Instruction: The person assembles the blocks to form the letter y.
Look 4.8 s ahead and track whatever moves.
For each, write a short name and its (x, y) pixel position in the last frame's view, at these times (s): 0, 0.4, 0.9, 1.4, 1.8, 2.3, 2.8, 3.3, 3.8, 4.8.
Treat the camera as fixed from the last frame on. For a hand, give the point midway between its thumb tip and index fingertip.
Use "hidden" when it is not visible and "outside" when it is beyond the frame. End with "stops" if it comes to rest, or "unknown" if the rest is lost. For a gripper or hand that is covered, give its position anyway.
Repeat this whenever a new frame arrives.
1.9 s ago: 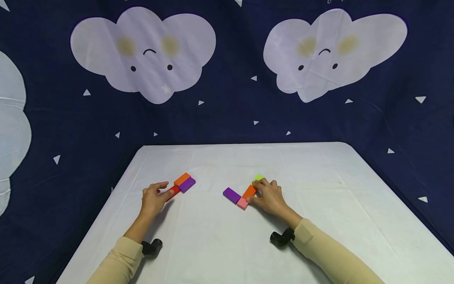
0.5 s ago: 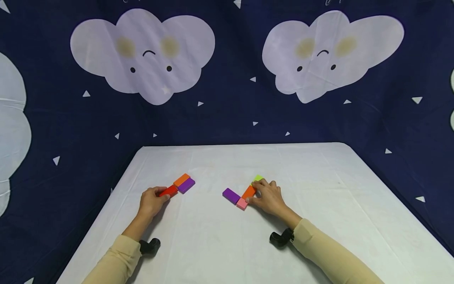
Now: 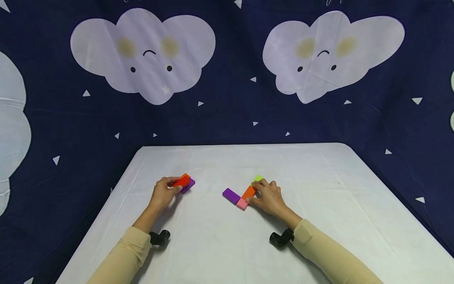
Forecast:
red block: (182, 182) (195, 180) (207, 182) (213, 187) (214, 188) (215, 188) (215, 188) (215, 188) (216, 187) (219, 186)
left hand: (180, 183) (194, 180) (207, 182) (212, 186) (214, 188) (212, 183) (211, 184) (212, 186) (213, 184) (218, 182)

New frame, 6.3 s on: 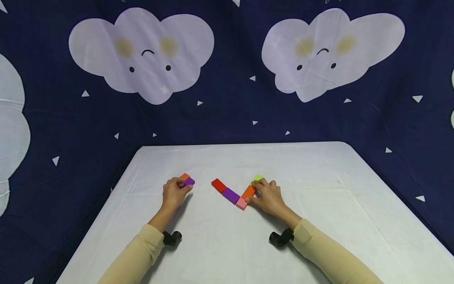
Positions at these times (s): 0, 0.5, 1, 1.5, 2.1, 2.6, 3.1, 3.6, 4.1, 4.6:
purple block: (187, 184) (186, 185) (187, 185) (186, 184) (190, 186) (203, 193) (219, 207) (228, 212) (232, 215) (232, 217)
left hand: (188, 184) (180, 187) (181, 186) (182, 188) (186, 189) (200, 198) (216, 212) (225, 217) (230, 220) (230, 221)

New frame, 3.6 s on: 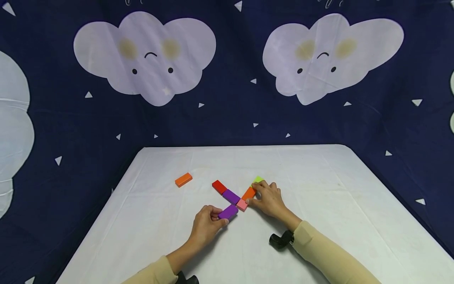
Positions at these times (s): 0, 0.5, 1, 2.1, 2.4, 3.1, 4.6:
left hand: (226, 218) (230, 221) (230, 222) (231, 220) (232, 220) (234, 220) (224, 207)

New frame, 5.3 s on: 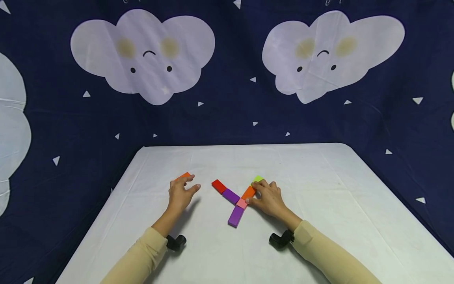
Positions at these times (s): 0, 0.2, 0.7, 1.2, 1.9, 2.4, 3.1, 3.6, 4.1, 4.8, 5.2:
orange block: (184, 177) (184, 177) (184, 177) (183, 179) (183, 178) (188, 181) (200, 198) (208, 213) (216, 226) (220, 234) (220, 234)
left hand: (197, 181) (190, 178) (182, 175) (180, 178) (181, 177) (187, 182) (199, 199) (208, 214) (216, 227) (221, 235) (221, 235)

